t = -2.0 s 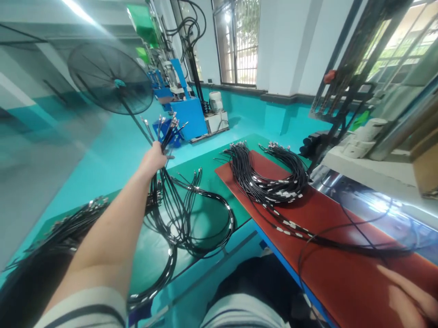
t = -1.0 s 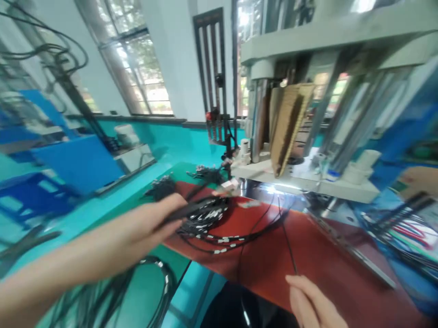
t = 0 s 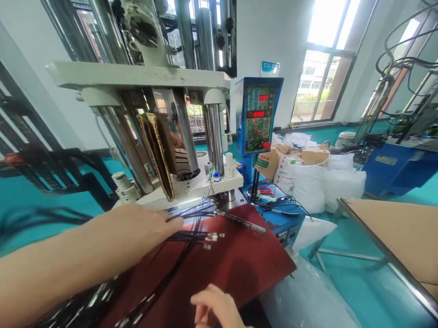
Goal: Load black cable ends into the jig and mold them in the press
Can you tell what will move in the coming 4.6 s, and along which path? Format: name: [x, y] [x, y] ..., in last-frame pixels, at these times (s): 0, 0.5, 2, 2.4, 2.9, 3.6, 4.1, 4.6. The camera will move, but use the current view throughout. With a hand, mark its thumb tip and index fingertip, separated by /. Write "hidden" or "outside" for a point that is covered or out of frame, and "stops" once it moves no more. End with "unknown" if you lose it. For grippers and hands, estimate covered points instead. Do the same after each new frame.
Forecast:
bundle of black cables with metal plugs: [154, 235] [207, 268] [208, 258] [204, 259] [202, 261] [216, 276] [215, 276] [216, 271]
long metal jig bar: [243, 221] [243, 221] [243, 221] [234, 218] [251, 220] [242, 226] [238, 224] [242, 225]
left hand: [156, 240]/[175, 239] [209, 263]/[223, 257] [240, 232]/[236, 239] [226, 222]/[223, 226] [227, 228]/[223, 234] [240, 248]/[239, 252] [239, 248]/[240, 254] [240, 240]/[237, 244]
right hand: [198, 326]/[191, 305] [227, 307]/[217, 304] [231, 214]/[223, 209] [249, 222]/[242, 213] [269, 232]/[267, 232] [249, 234]/[242, 242] [243, 238]/[238, 239] [247, 236]/[241, 234]

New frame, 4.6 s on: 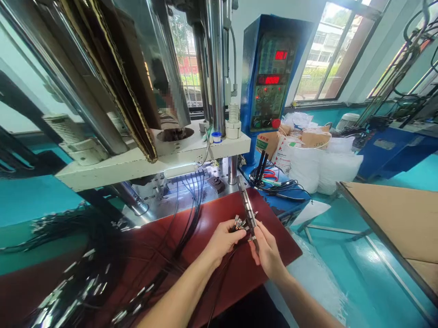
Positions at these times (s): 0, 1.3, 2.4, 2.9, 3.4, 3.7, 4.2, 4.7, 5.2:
bundle of black cables with metal plugs: [222, 262] [220, 265] [222, 263] [220, 263] [221, 261] [219, 252] stops
long metal jig bar: [248, 213] [243, 213] [243, 212] [238, 213] [236, 212] stops
left hand: [248, 230]/[244, 233] [242, 229]/[241, 236] [242, 226]/[239, 239] [239, 228]/[236, 239] [240, 227]/[238, 240] [232, 217]/[230, 221] [240, 222]/[234, 229] [232, 215]/[228, 222] [231, 218]/[228, 223]
right hand: [255, 226]/[247, 222] [253, 228]/[247, 218] [252, 229]/[247, 218] [247, 230]/[244, 219] [247, 231]/[243, 219] [249, 229]/[243, 219] [248, 230]/[243, 220] stops

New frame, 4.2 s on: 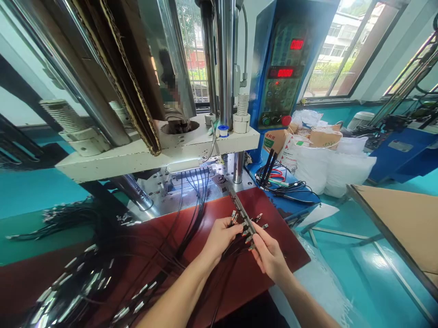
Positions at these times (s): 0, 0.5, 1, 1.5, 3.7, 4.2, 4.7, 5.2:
bundle of black cables with metal plugs: [223, 256] [222, 254] [220, 255] [220, 254] [202, 237] stops
long metal jig bar: [242, 212] [244, 213] [241, 213] [240, 215] [224, 217] stops
bundle of black cables with molded plugs: [191, 231] [191, 231] [191, 231] [191, 231] [196, 205] [191, 203] [204, 201] [217, 215]
metal jig bar with white plastic runner: [190, 173] [190, 173] [190, 173] [190, 173] hidden hidden [194, 173] [208, 179]
left hand: [246, 225]/[240, 231] [238, 216]/[233, 223] [237, 219]/[233, 225] [231, 210]/[232, 219] [199, 191]/[200, 192] [196, 188]/[197, 188] [191, 182]/[205, 185] [220, 200]/[222, 207]

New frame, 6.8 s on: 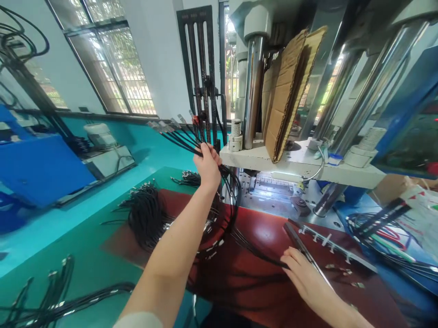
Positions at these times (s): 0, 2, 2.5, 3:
left hand: [205, 140]/[212, 150] outside unknown
right hand: [290, 269]/[279, 264] outside outside outside

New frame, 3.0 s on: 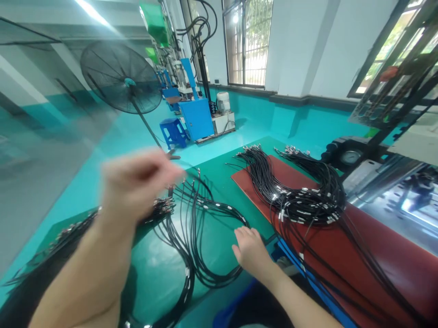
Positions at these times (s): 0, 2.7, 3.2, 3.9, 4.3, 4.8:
pair of black cables: [179, 182] [372, 223] outside outside outside outside
left hand: [208, 206]/[190, 214] [372, 194]/[368, 209] outside outside outside outside
right hand: [238, 246]/[233, 230] outside outside unknown

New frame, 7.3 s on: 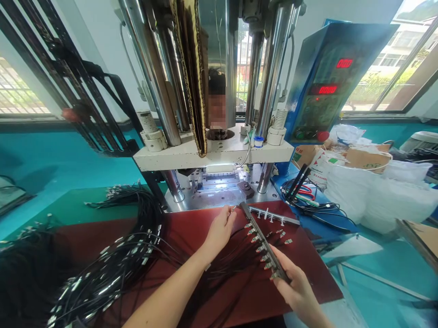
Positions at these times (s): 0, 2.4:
bundle of black cables with metal plugs: [233, 262] [212, 198]
pair of black cables: [218, 241] [215, 202]
left hand: [234, 213]/[234, 218] [223, 189]/[225, 192]

